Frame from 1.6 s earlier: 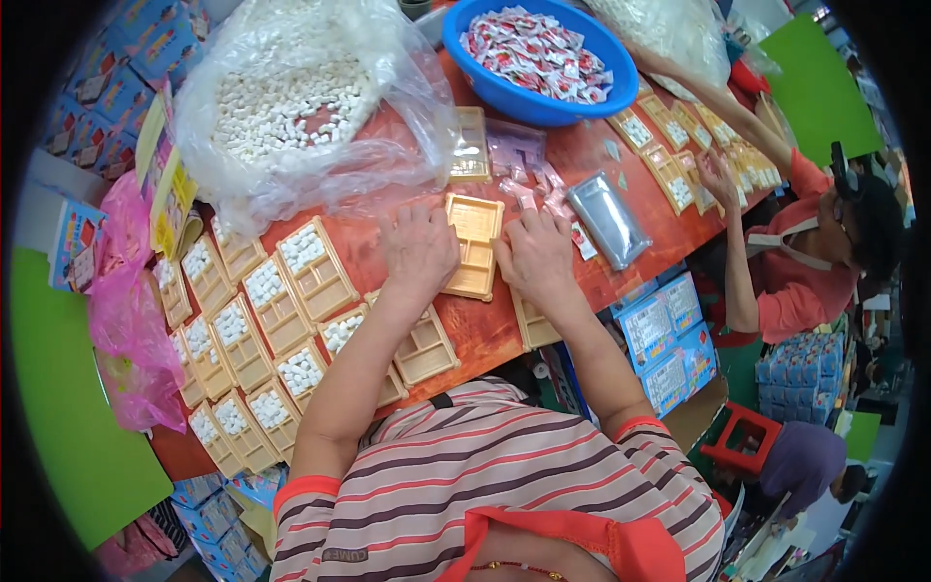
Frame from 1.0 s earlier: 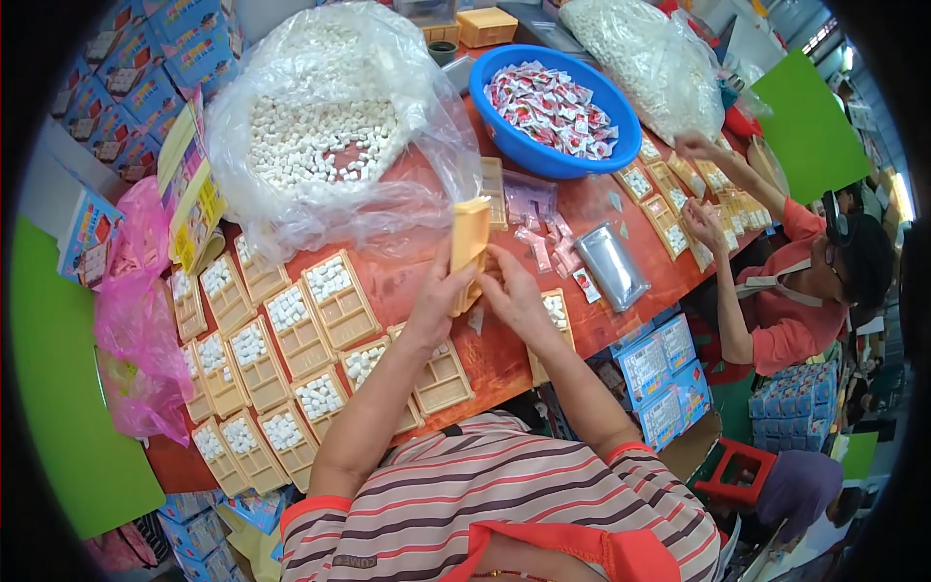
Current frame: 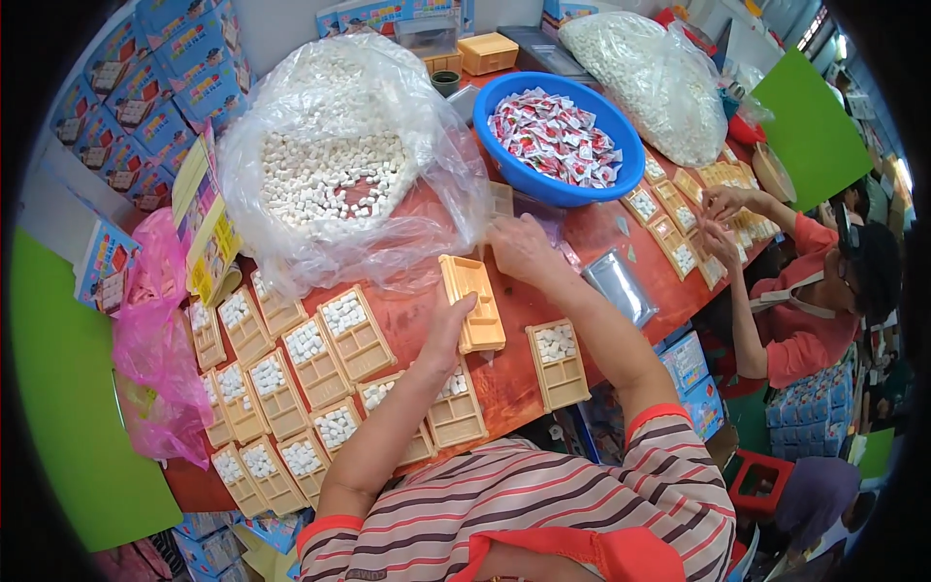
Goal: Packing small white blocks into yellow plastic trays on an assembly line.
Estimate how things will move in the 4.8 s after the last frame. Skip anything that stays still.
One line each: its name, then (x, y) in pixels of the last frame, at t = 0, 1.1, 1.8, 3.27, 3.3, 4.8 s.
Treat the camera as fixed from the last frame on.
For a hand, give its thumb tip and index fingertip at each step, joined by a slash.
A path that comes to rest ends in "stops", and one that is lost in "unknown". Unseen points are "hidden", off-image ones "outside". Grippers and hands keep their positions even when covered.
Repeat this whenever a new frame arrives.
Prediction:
yellow plastic compartment tray: (496, 208) (326, 252) (313, 222) (311, 193) (307, 196) (350, 215)
left hand: (473, 297)/(467, 275) (330, 243)/(339, 222) (296, 207)/(316, 198) (305, 192)/(319, 183) (302, 195)/(314, 186) (346, 215)/(352, 197)
right hand: (496, 243)/(496, 241) (384, 225)/(382, 211) (339, 181)/(335, 180) (339, 204)/(339, 209) (337, 205)/(337, 210) (352, 181)/(351, 166)

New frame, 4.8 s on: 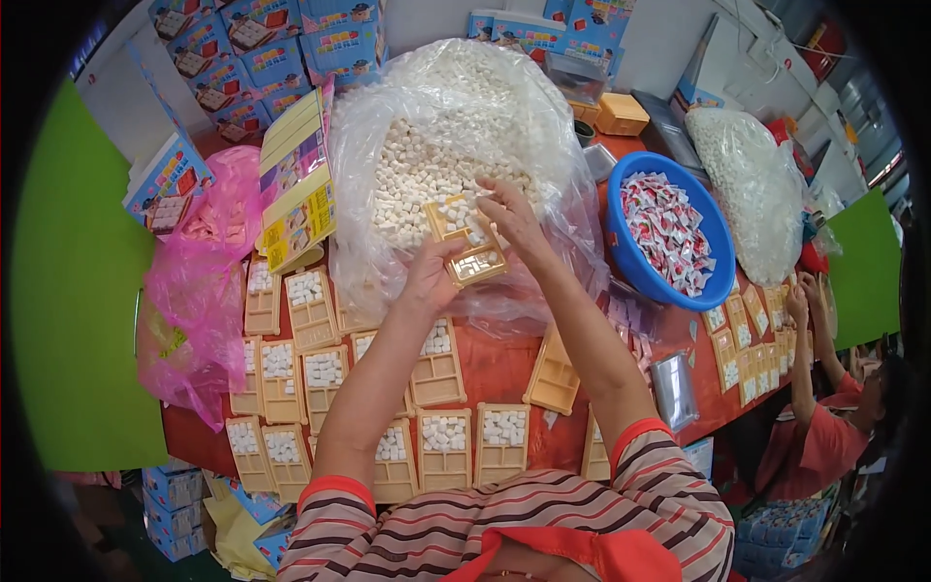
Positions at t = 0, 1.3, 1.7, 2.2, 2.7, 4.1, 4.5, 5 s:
yellow plastic compartment tray: (465, 239) (478, 346) (494, 365) (490, 366) (514, 386) (609, 430) (609, 410) (573, 362)
stack of yellow plastic trays: (554, 372) (554, 372) (554, 372) (554, 372) (554, 372) (554, 372) (546, 351) (484, 354)
left hand: (461, 236)/(468, 218) (466, 343)/(474, 314) (481, 363)/(488, 336) (476, 363)/(487, 344) (502, 380)/(509, 352) (539, 350)/(531, 334) (524, 334)/(516, 324) (456, 348)/(468, 332)
right hand: (478, 205)/(477, 187) (507, 346)/(509, 335) (513, 361)/(516, 354) (526, 368)/(527, 358) (531, 368)/(533, 359) (628, 424)/(642, 389) (628, 399)/(641, 368) (586, 345)/(593, 315)

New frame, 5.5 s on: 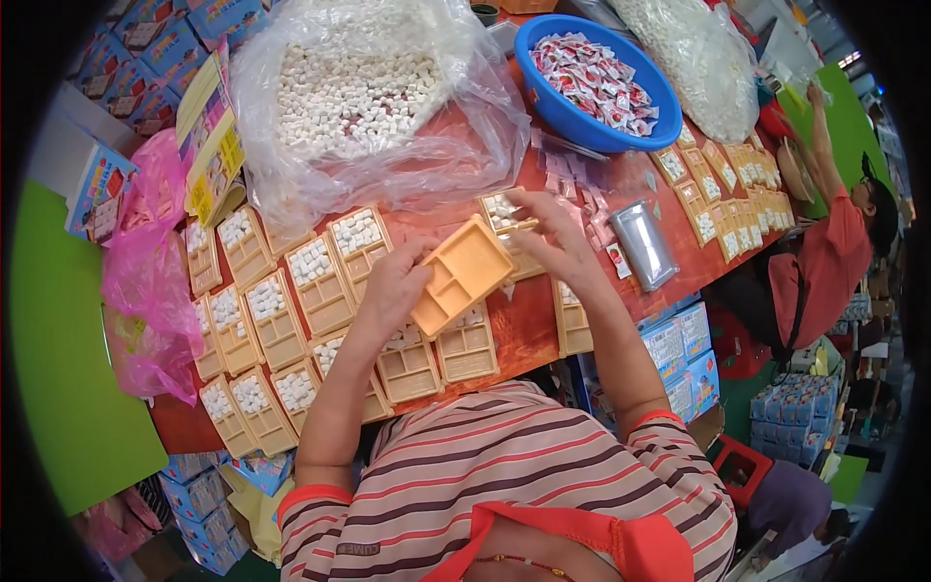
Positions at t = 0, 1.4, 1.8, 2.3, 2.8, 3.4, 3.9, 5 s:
stack of yellow plastic trays: (460, 274) (401, 257) (422, 264) (452, 279) (471, 287) (399, 252) (396, 235) (420, 246)
left hand: (426, 271)/(439, 248) (400, 252)/(377, 202) (421, 253)/(397, 205) (446, 268)/(435, 222) (469, 281)/(466, 231) (392, 258)/(401, 218) (407, 242)/(370, 191) (430, 251)/(396, 202)
right hand: (519, 232)/(516, 196) (460, 265)/(460, 246) (449, 285)/(450, 288) (475, 301)/(478, 306) (491, 306)/(488, 312) (496, 168)/(502, 174) (427, 264)/(429, 273) (444, 265)/(444, 267)

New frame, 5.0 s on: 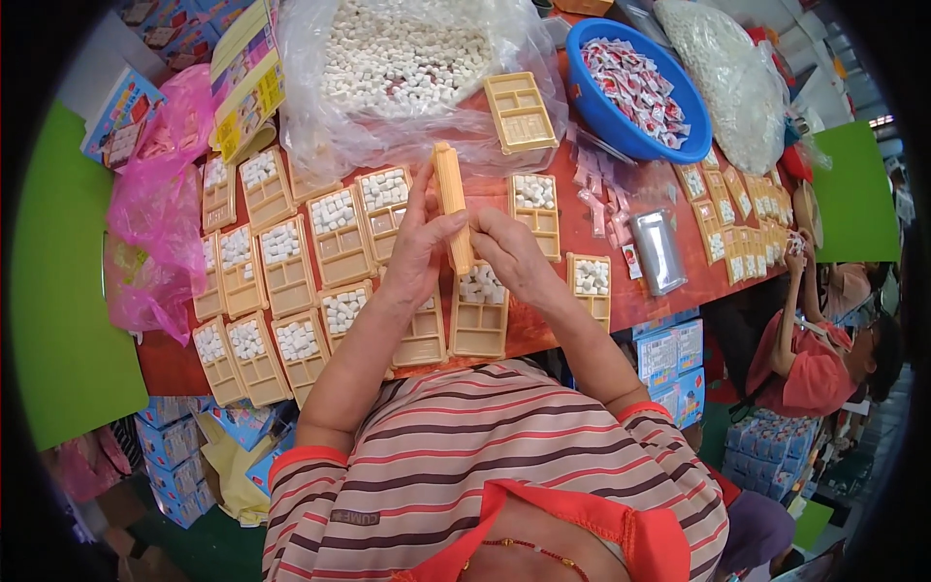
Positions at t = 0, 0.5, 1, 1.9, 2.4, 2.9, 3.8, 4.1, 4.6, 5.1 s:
stack of yellow plastic trays: (452, 208) (419, 216) (417, 180) (553, 88) (528, 58) (537, 78) stops
yellow plastic compartment tray: hidden (462, 195) (505, 80) (500, 97) (465, 91) (404, 100) (379, 94) (396, 95) (379, 103) (387, 101)
left hand: (463, 214)/(432, 163) (419, 213)/(419, 177) (419, 182)/(400, 142) (485, 99)/(470, 86) (438, 96)/(441, 85) (385, 104)/(373, 90) (375, 101)/(371, 74) (387, 95)/(382, 72) (373, 108)/(364, 82) (378, 110)/(373, 78)
right hand: (473, 231)/(471, 234) (495, 216)/(490, 226) (468, 168)/(468, 168) (595, 95)/(595, 78) (520, 83)/(529, 32) (449, 78)/(443, 81) (399, 55)/(394, 57) (379, 72)/(369, 65) (406, 72)/(403, 72) (400, 61)/(389, 60)

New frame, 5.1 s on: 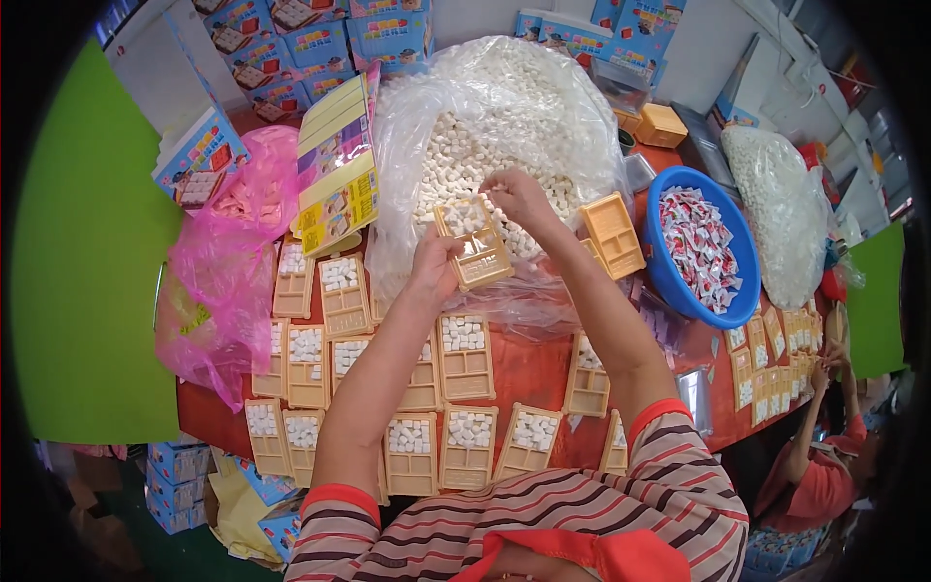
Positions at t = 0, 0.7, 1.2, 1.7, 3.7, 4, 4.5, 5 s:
yellow plastic compartment tray: (591, 262) (591, 262) (591, 262) (591, 262) (586, 280) (583, 267) (521, 284) (427, 249)
yellow plastic compartment tray: (473, 242) (517, 333) (579, 431) (577, 465) (584, 453) stops
yellow tray with white blocks: (615, 442) (615, 442) (615, 442) (632, 431) (629, 445) stops
left hand: (462, 248)/(460, 208) (502, 329)/(518, 290) (565, 435)/(584, 396) (565, 471)/(581, 436) (559, 334)/(562, 310) (568, 295)/(577, 254) (502, 271)/(507, 254) (414, 251)/(422, 232)
right hand: (489, 198)/(478, 192) (537, 303)/(539, 284) (623, 408)/(619, 398) (625, 455)/(634, 438) (617, 297)/(628, 279) (619, 282)/(616, 265) (543, 250)/(531, 236) (445, 226)/(449, 204)

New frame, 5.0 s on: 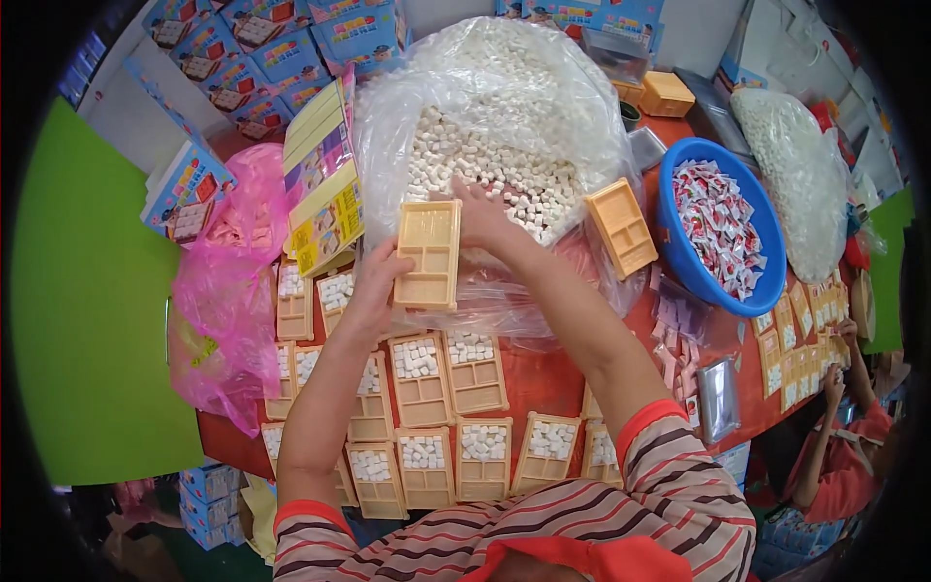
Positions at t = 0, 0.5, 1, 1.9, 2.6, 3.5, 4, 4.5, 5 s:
yellow plastic compartment tray: (428, 255) (460, 228) (501, 236) (483, 263) (495, 277) (519, 456) (534, 451) stops
left hand: (412, 260)/(420, 237) (442, 232)/(446, 209) (487, 236)/(491, 215) (469, 260)/(470, 237) (475, 287)/(476, 256) (496, 414)/(507, 397) (500, 417)/(516, 403) (508, 422)/(517, 403) (513, 423)/(523, 402)
right hand: (448, 226)/(450, 201) (496, 176)/(490, 170) (502, 198)/(494, 185) (477, 220)/(474, 215) (515, 248)/(503, 237) (529, 441)/(522, 419) (556, 463)/(558, 456) stops

